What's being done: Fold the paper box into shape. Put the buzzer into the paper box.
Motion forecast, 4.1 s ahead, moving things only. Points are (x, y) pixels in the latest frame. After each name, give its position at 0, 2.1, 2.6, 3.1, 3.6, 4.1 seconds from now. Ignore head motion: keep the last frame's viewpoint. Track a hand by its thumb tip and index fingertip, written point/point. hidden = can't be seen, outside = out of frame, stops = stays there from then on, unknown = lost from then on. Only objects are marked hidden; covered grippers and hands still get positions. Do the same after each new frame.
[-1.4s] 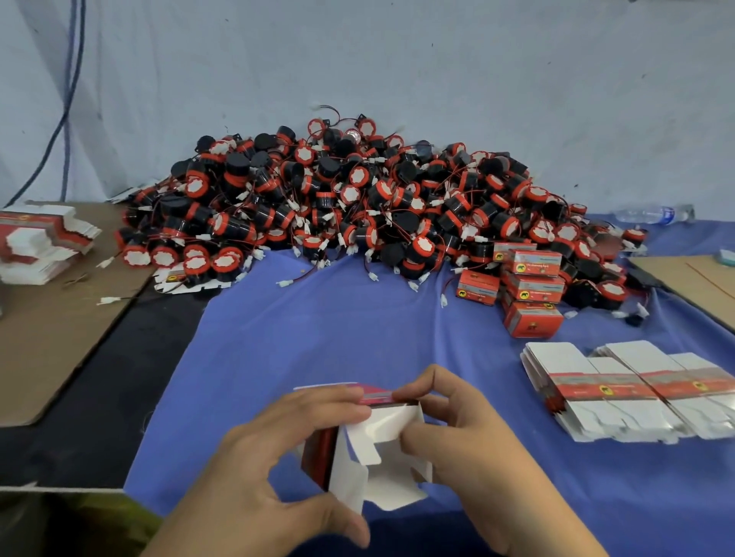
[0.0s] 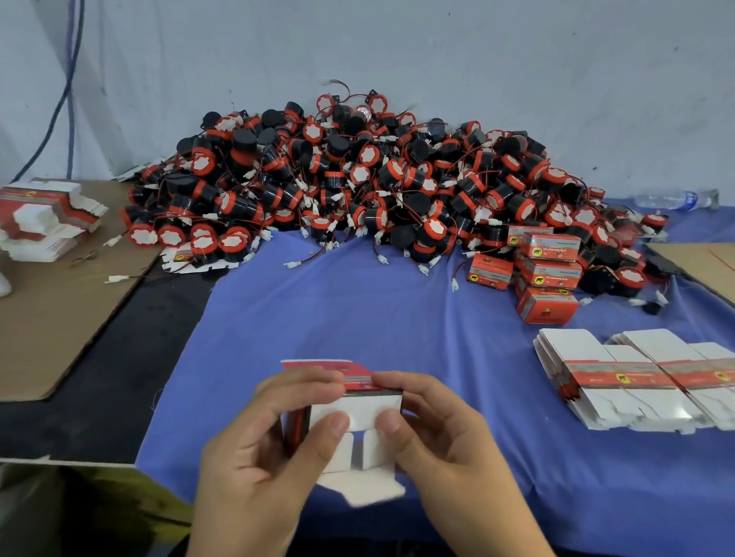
red paper box: (345, 431) hidden (369, 382) (370, 360) hidden hidden
red and black buzzer: (432, 233) (432, 233) (432, 233) (432, 233) (432, 227) (401, 221)

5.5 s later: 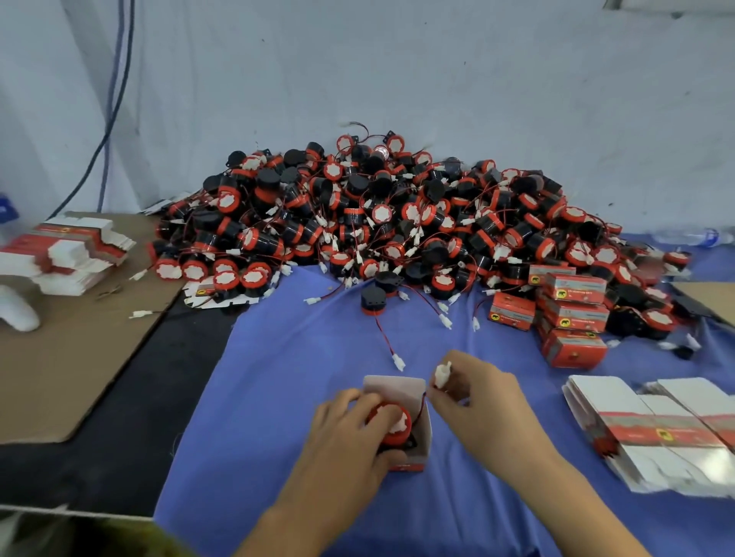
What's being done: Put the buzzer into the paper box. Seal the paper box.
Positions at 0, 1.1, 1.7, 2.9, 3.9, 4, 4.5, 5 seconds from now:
red paper box: (399, 427) (387, 416) (386, 423) (397, 432) (397, 435) (397, 435) (397, 433) (489, 333)
left hand: (405, 454)/(402, 423) (372, 493)/(398, 444) (340, 465)/(370, 446) (380, 415)/(390, 404) (388, 448)/(399, 413) (385, 453)/(395, 423) (385, 449)/(381, 399) (477, 335)/(471, 309)
right hand: (435, 385)/(443, 393) (383, 412)/(374, 411) (384, 431)/(384, 442) (409, 422)/(401, 402) (412, 458)/(401, 415) (414, 462)/(403, 418) (413, 454)/(406, 414) (501, 359)/(507, 329)

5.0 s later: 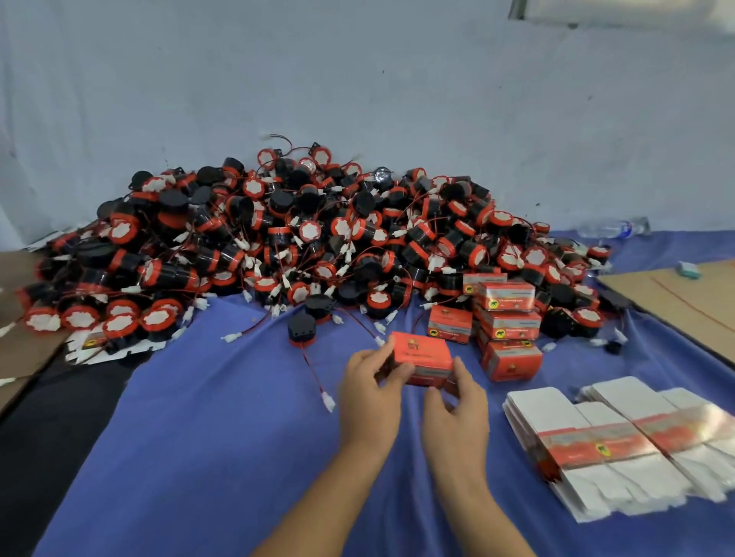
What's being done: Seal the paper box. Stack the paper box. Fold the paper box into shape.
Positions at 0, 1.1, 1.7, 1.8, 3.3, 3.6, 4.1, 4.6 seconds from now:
red paper box: (419, 359) (458, 340) stops
red paper box: (595, 448) (595, 448) (587, 445) (586, 444) outside outside outside outside
left hand: (406, 365)/(397, 335) (568, 422)/(548, 396) (572, 461)/(550, 439) (565, 455)/(544, 431) outside/(280, 494) outside/(255, 520) outside/(219, 510) outside/(241, 540)
right hand: (433, 388)/(438, 353) (578, 415)/(564, 393) (606, 455)/(608, 424) (590, 435)/(596, 409) (358, 511)/(331, 452) outside/(290, 514) outside/(297, 539) outside/(294, 518)

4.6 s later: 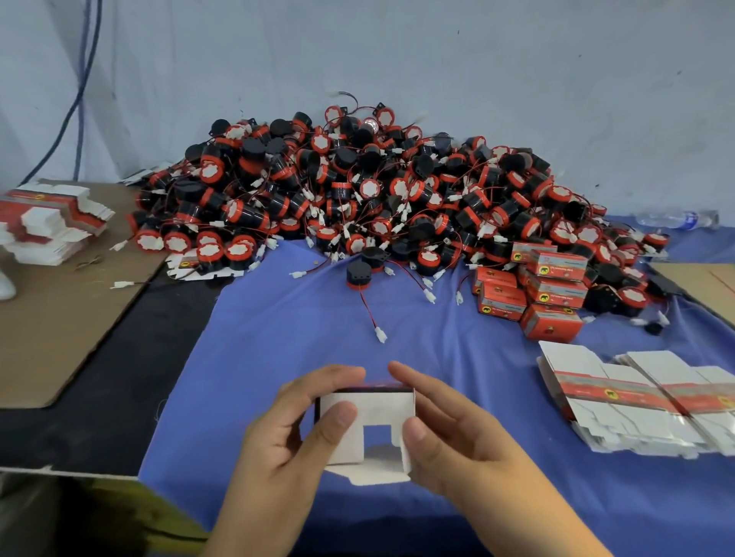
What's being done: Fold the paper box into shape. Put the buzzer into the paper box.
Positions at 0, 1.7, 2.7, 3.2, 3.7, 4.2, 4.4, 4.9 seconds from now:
red paper box: (365, 434) (383, 423) (379, 403) stops
red and black buzzer: (358, 274) (358, 274) (358, 274) (358, 274) (353, 273) (340, 253) (344, 339) (368, 403)
left hand: (352, 396)/(359, 376) (390, 428)/(395, 384) (358, 440)/(347, 390) (296, 342)/(308, 331) (355, 251)/(353, 258) (342, 255)/(337, 237) (358, 374)/(341, 318) (369, 428)/(370, 377)
right hand: (402, 432)/(385, 379) (370, 468)/(386, 377) (392, 440)/(394, 403) (434, 341)/(418, 344) (363, 266)/(355, 267) (440, 257)/(445, 255) (469, 314)/(465, 309) (407, 344)/(414, 341)

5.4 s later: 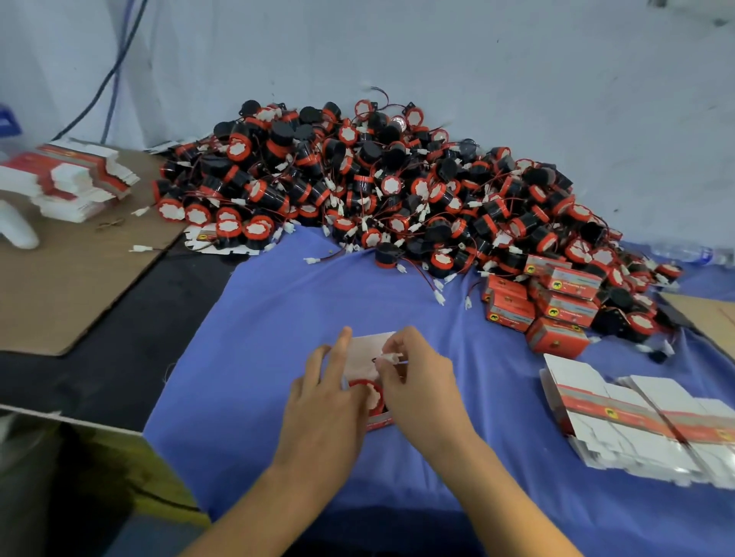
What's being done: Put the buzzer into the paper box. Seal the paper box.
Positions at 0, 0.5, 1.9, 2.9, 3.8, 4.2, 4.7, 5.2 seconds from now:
red and black buzzer: (366, 397) hidden hidden (376, 383) hidden hidden hidden hidden
left hand: (362, 408)/(369, 404) (364, 396)/(332, 392) (386, 420)/(352, 377) (375, 404)/(359, 372) (357, 381)/(354, 347) (371, 407)/(371, 370) (370, 390)/(376, 371) (368, 397)/(375, 365)
right hand: (388, 360)/(384, 356) (351, 379)/(343, 384) (378, 387)/(358, 394) (406, 379)/(408, 354) (398, 401)/(402, 372) (392, 410)/(398, 374) (394, 396)/(392, 372) (397, 396)/(393, 374)

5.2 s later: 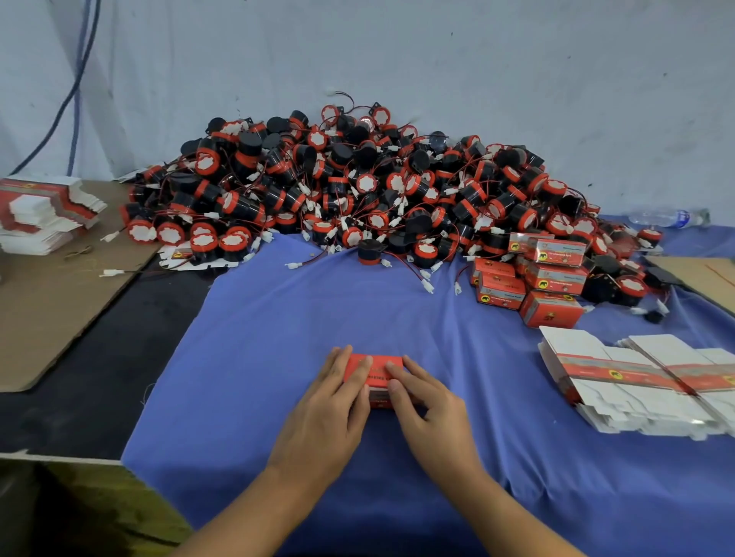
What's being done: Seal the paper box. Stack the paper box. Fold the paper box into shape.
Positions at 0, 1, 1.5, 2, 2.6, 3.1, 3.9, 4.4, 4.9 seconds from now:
red paper box: (374, 379) (410, 338) (502, 297) (505, 303) stops
red paper box: (613, 374) (613, 374) (613, 374) (613, 374) (616, 339) (576, 280) (390, 331) (389, 347) (390, 337)
left hand: (362, 389)/(366, 356) (394, 362)/(390, 330) (492, 309)/(498, 302) (543, 325)/(537, 312) (597, 359)/(606, 331) (591, 330)/(545, 250) (398, 362)/(397, 271) (378, 415)/(390, 269) (377, 316)/(382, 279)
right hand: (393, 385)/(386, 362) (419, 372)/(429, 341) (491, 302)/(513, 293) (555, 325)/(561, 296) (616, 345)/(631, 317) (591, 271)/(588, 268) (426, 299)/(393, 281) (408, 322)/(392, 307) (444, 304)/(408, 290)

